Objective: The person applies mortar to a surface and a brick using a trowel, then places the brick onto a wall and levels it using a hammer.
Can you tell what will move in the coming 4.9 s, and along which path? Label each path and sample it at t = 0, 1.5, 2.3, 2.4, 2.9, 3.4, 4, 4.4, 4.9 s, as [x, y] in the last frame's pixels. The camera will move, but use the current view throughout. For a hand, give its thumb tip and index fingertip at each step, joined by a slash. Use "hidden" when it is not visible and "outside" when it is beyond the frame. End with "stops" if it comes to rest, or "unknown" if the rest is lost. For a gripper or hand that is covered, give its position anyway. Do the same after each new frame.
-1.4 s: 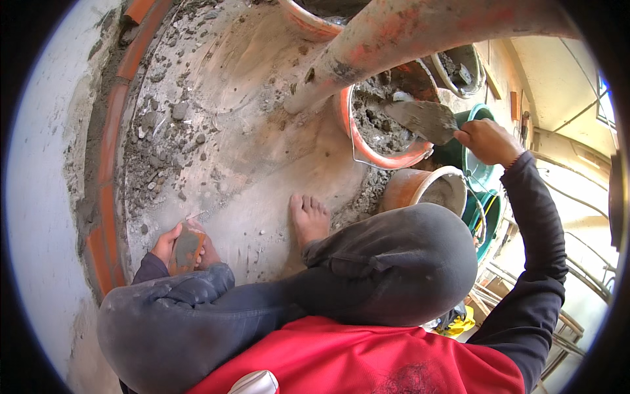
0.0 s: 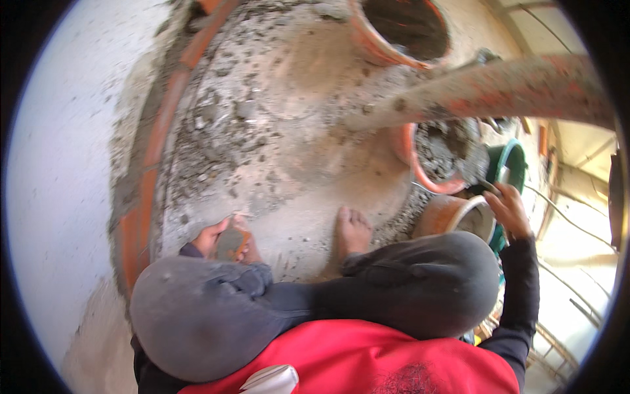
steel trowel with wooden handle: [476, 169] [198, 95] [183, 128] [189, 126] [221, 64] [221, 77] [212, 82] [208, 81] [210, 72]
right hand: [487, 195]/[492, 196] [177, 134]/[187, 123] [191, 144]/[192, 163] [200, 143]/[205, 164] [224, 77]/[245, 84] [231, 81]/[256, 94] [224, 86]/[245, 105] [223, 85]/[229, 108] [228, 77]/[223, 100]

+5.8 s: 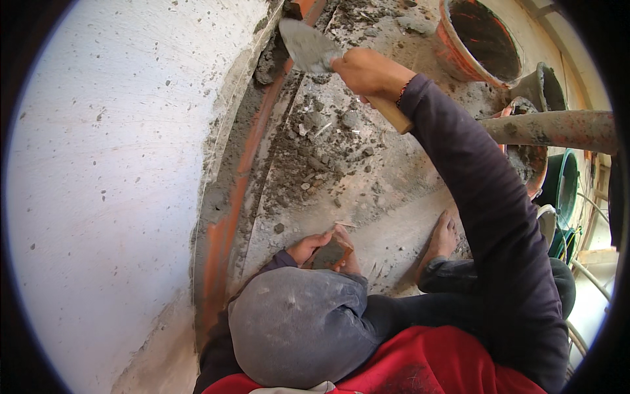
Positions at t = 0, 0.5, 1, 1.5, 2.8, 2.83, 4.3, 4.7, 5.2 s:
steel trowel with wooden handle: [318, 54] [326, 58] [324, 59] [308, 94] [273, 119] [269, 120] [296, 106] [280, 133] [323, 70]
right hand: [328, 65]/[351, 87] [341, 72]/[359, 83] [340, 63]/[363, 81] [323, 102]/[348, 122] [288, 138]/[280, 159] [283, 140]/[275, 161] [297, 135]/[301, 149] [295, 157]/[301, 173] [340, 88]/[358, 96]

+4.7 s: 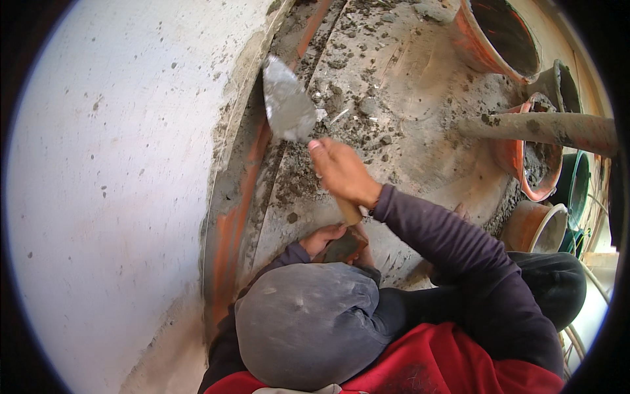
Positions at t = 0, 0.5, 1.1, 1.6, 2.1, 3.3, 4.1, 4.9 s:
steel trowel with wooden handle: [295, 118] [341, 54] [342, 65] [575, 196] [558, 169] [537, 175] [468, 185] [345, 129]
grooved orange brick with mortar patches: [342, 247] [342, 246] [341, 245] [335, 240] [329, 239] [334, 240] hidden hidden
left hand: [341, 224]/[360, 236] [344, 221]/[362, 239] [339, 220]/[358, 233] [325, 214]/[347, 233] [321, 213]/[343, 233] [329, 218]/[348, 233] [341, 215]/[357, 224] [348, 221]/[363, 233]
right hand: [312, 143]/[317, 160] [359, 73]/[378, 82] [366, 75]/[380, 93] [590, 243]/[593, 235] [570, 193]/[571, 196] [551, 196]/[556, 210] [524, 214]/[523, 214] [290, 186]/[299, 169]

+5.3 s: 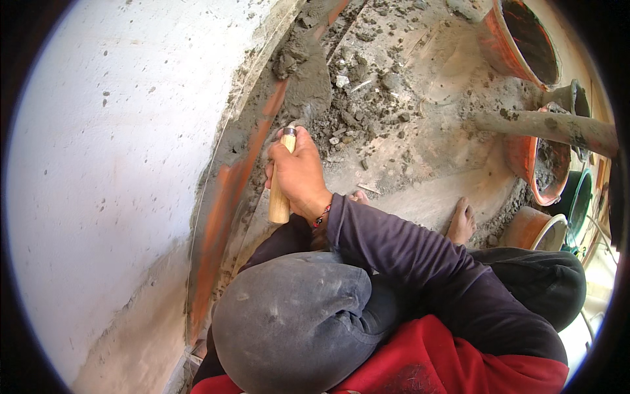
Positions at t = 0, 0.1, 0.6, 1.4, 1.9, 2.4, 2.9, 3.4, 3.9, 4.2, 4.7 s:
steel trowel with wooden handle: [305, 97] [309, 95] [312, 81] [362, 35] [358, 31] [323, 94] [289, 90] [269, 140] [327, 83] [347, 36] [352, 43]
grooved orange brick with mortar patches: hidden hidden hidden [343, 222] [341, 224] [342, 224] [333, 231] [337, 228] [341, 224] stops
right hand: [270, 148]/[278, 140] [273, 146]/[280, 138] [271, 136]/[278, 127] [396, 48]/[406, 46] [397, 39]/[410, 44] [346, 116]/[356, 123] [286, 121]/[284, 132] [264, 173]/[260, 178] [362, 102]/[376, 108] [386, 45]/[399, 53] [379, 55]/[394, 70]

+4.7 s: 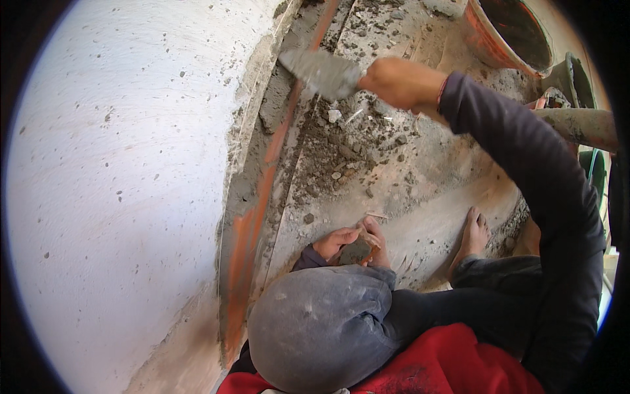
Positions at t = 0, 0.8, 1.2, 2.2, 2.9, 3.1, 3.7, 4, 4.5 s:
steel trowel with wooden handle: [335, 77] [328, 102] [359, 27] [326, 76] [578, 203] [580, 182] [587, 169] hidden [518, 17]
grooved orange brick with mortar patches: [354, 250] [354, 249] [354, 250] [356, 245] [364, 122] [419, 74] [423, 129] [407, 161] [406, 188]
left hand: [354, 231]/[374, 244] [353, 228]/[374, 240] [352, 228]/[373, 239] [344, 222]/[368, 234] [270, 21]/[353, 17] outside outside/[446, 40] [397, 63]/[424, 92] [381, 105]/[416, 127]
right hand: [362, 84]/[381, 96] [358, 111]/[373, 114] [385, 41]/[396, 46] [329, 93]/[328, 112] [583, 238]/[573, 254] [576, 210]/[568, 223] [599, 183]/[600, 187] unknown

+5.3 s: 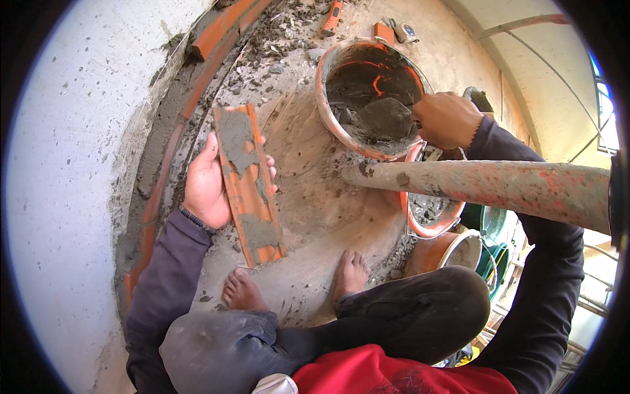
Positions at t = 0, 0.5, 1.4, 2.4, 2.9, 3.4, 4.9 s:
steel trowel with wooden handle: [392, 118] [392, 78] [396, 98] [388, 120] [390, 123] [447, 122] [257, 185]
grooved orange brick with mortar patches: [248, 185] [296, 145] [279, 164] [312, 143] [310, 143] [274, 173] [216, 204]
left hand: [214, 132]/[265, 138] [261, 92]/[313, 99] [241, 107]/[301, 115] [283, 85]/[334, 103] [276, 87]/[326, 98] [215, 130]/[271, 118] [165, 194]/[186, 158]
right hand: [430, 121]/[429, 118] [414, 88]/[419, 90] [415, 98]/[419, 100] [417, 128]/[420, 119] [426, 130]/[429, 125] [482, 161]/[485, 171] [291, 291]/[290, 255]

